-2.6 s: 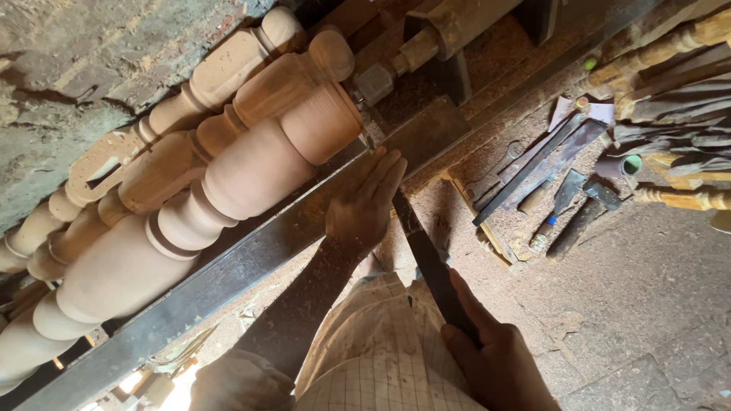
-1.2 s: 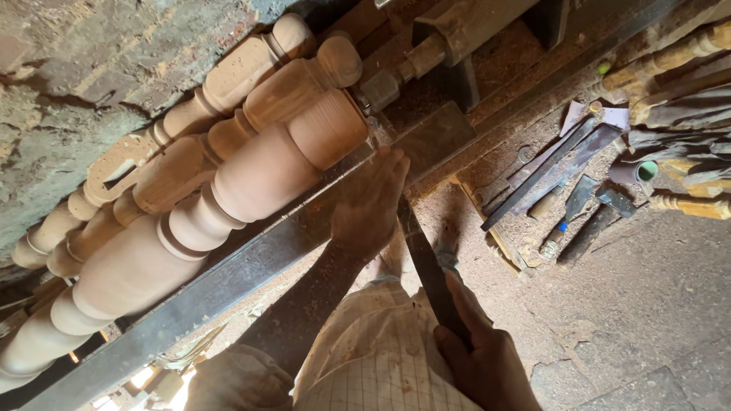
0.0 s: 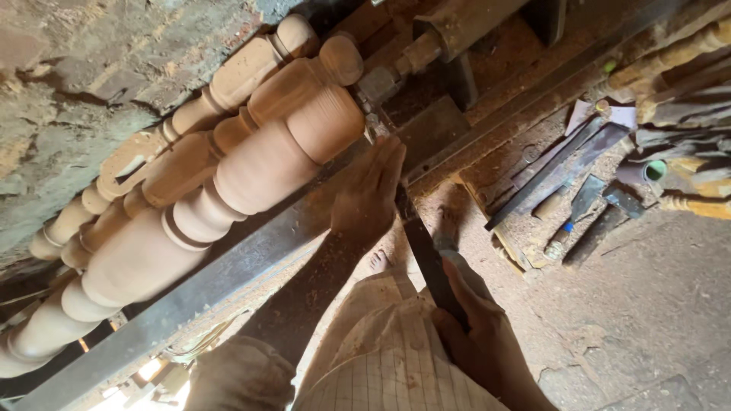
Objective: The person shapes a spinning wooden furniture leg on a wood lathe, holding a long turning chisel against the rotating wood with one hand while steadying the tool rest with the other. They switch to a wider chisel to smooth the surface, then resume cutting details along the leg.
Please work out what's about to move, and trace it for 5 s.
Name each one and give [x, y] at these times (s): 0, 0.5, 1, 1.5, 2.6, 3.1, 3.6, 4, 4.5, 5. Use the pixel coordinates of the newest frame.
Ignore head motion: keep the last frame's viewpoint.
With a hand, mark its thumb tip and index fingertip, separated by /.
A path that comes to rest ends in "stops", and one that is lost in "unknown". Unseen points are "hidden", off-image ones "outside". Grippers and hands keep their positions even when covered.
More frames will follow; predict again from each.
long dark turning chisel: [419, 239] [433, 224] [432, 230] [427, 233] [433, 223] [446, 225] [447, 215] [451, 209] [463, 197] [429, 240]
left hand: [399, 176]/[399, 146] [384, 174]/[397, 140] [389, 172]/[394, 139] [392, 176]/[393, 143] [394, 176]/[396, 138] [404, 179]/[405, 144] [412, 180]/[407, 149] [421, 178]/[411, 142] [423, 167]/[410, 132] [403, 189]/[409, 163]
right hand: [438, 312]/[449, 259] [465, 300]/[472, 243] [463, 304]/[466, 242] [457, 306]/[461, 250] [464, 290]/[467, 231] [488, 302]/[487, 245] [494, 288]/[488, 232] [501, 278]/[492, 223] [502, 255]/[497, 202] [448, 320]/[465, 262]

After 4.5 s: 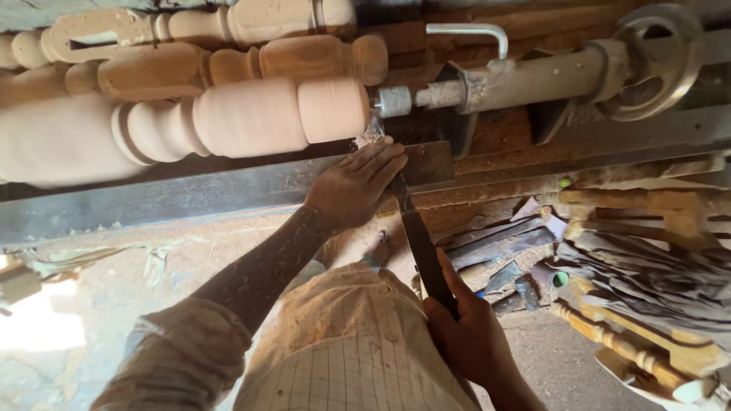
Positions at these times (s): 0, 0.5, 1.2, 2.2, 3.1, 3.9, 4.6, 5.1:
long dark turning chisel: [417, 234] [371, 258] [350, 256] [350, 254] [372, 240] [424, 225] [419, 229] [398, 245]
left hand: [396, 191]/[400, 155] [369, 202]/[385, 182] [368, 200]/[383, 177] [381, 197]/[393, 167] [371, 181]/[395, 157] [400, 192]/[406, 151] [400, 183]/[399, 151] [395, 188]/[401, 163]
right hand: [426, 298]/[441, 251] [355, 336]/[392, 291] [313, 327]/[360, 285] [311, 308]/[361, 269] [349, 315]/[387, 268] [440, 294]/[451, 240] [433, 295]/[446, 236] [390, 320]/[415, 266]

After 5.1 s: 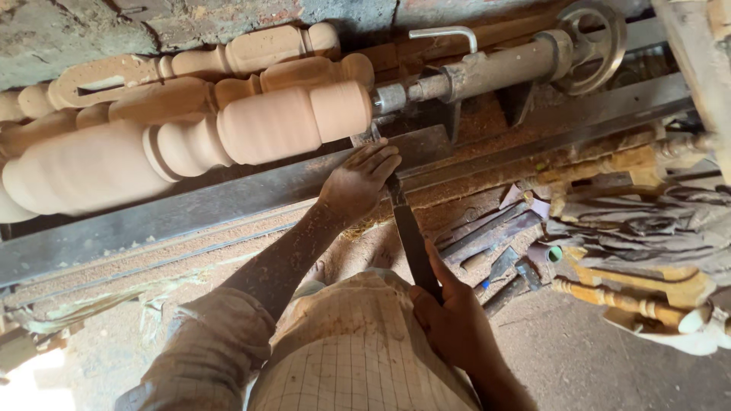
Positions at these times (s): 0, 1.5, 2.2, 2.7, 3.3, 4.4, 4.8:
long dark turning chisel: [408, 228] [399, 241] [398, 238] [383, 252] [388, 246] [403, 227] [392, 241]
left hand: [395, 181]/[397, 157] [367, 194]/[375, 179] [366, 184]/[376, 174] [359, 188]/[375, 177] [361, 187]/[371, 177] [353, 176]/[371, 163] [352, 185]/[366, 173]
right hand: [415, 294]/[427, 244] [424, 314]/[437, 272] [420, 301]/[432, 255] [389, 316]/[410, 273] [409, 326]/[425, 279] [424, 282]/[437, 240] [412, 312]/[421, 262]

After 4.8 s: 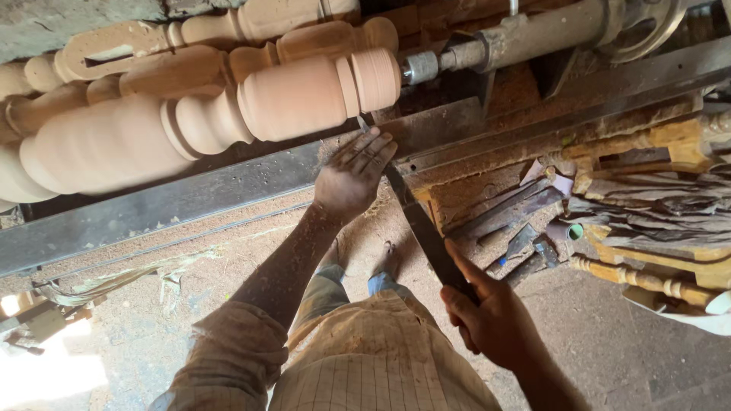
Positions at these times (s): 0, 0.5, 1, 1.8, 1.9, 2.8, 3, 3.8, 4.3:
long dark turning chisel: [418, 219] [412, 226] [408, 225] [402, 224] [406, 225] [431, 219] [434, 219] [435, 209] [428, 224]
left hand: [375, 160]/[390, 148] [372, 163]/[390, 150] [386, 159]/[394, 148] [382, 160]/[394, 140] [383, 164]/[394, 139] [402, 176]/[418, 156] [402, 171]/[416, 148] [400, 171]/[404, 153] [394, 169]/[409, 157]
right hand: [440, 292]/[448, 241] [432, 300]/[442, 249] [428, 303]/[442, 262] [409, 303]/[430, 252] [407, 300]/[433, 244] [446, 284]/[464, 244] [453, 285]/[467, 243] [470, 273]/[475, 228] [453, 296]/[462, 253]

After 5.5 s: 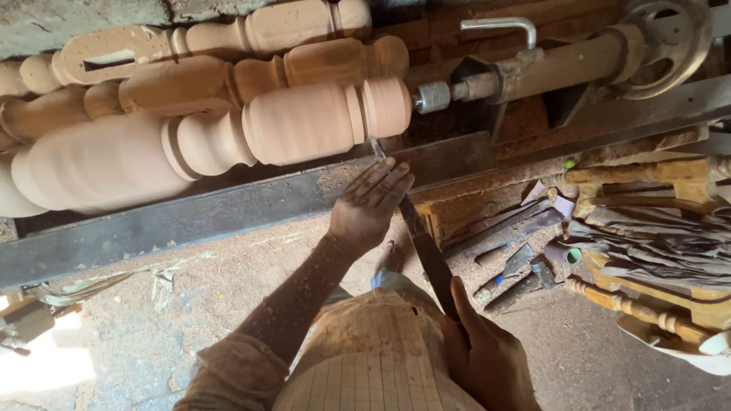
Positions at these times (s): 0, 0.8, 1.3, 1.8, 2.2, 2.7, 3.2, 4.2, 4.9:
long dark turning chisel: [425, 244] [427, 234] [429, 233] [469, 217] [467, 209] [459, 216] [463, 210] [457, 223] [446, 234]
left hand: [390, 193]/[409, 179] [384, 181]/[405, 167] [383, 174]/[405, 162] [415, 183]/[422, 159] [415, 169]/[426, 154] [405, 170]/[424, 154] [403, 156]/[416, 144] [397, 171]/[407, 150] [392, 179]/[402, 164]
right hand: [447, 322]/[459, 279] [447, 307]/[459, 260] [449, 302]/[460, 256] [507, 278]/[508, 234] [513, 268]/[509, 224] [500, 278]/[499, 233] [502, 265]/[500, 218] [493, 281]/[493, 231] [479, 302]/[481, 252]

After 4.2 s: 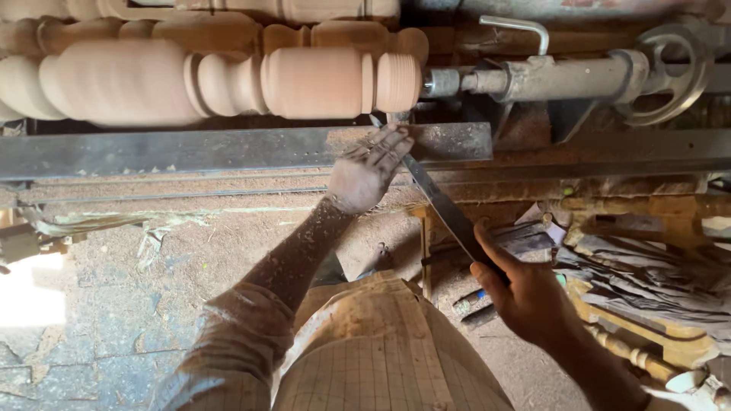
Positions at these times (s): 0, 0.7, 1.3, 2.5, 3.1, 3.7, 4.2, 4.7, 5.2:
long dark turning chisel: [447, 211] [434, 220] [423, 223] [429, 215] [410, 222] [438, 209] [424, 220] [410, 221] [438, 208]
left hand: [399, 154]/[411, 136] [393, 160]/[405, 148] [383, 165]/[400, 153] [389, 157]/[402, 147] [381, 157]/[400, 145] [398, 159]/[402, 143] [386, 161]/[399, 147] [379, 160]/[401, 144] [396, 159]/[403, 147]
right hand: [471, 270]/[480, 225] [455, 289]/[465, 244] [446, 297]/[459, 254] [457, 282]/[467, 239] [418, 293]/[437, 254] [466, 273]/[472, 229] [445, 286]/[459, 246] [419, 291]/[436, 252] [462, 275]/[468, 228]

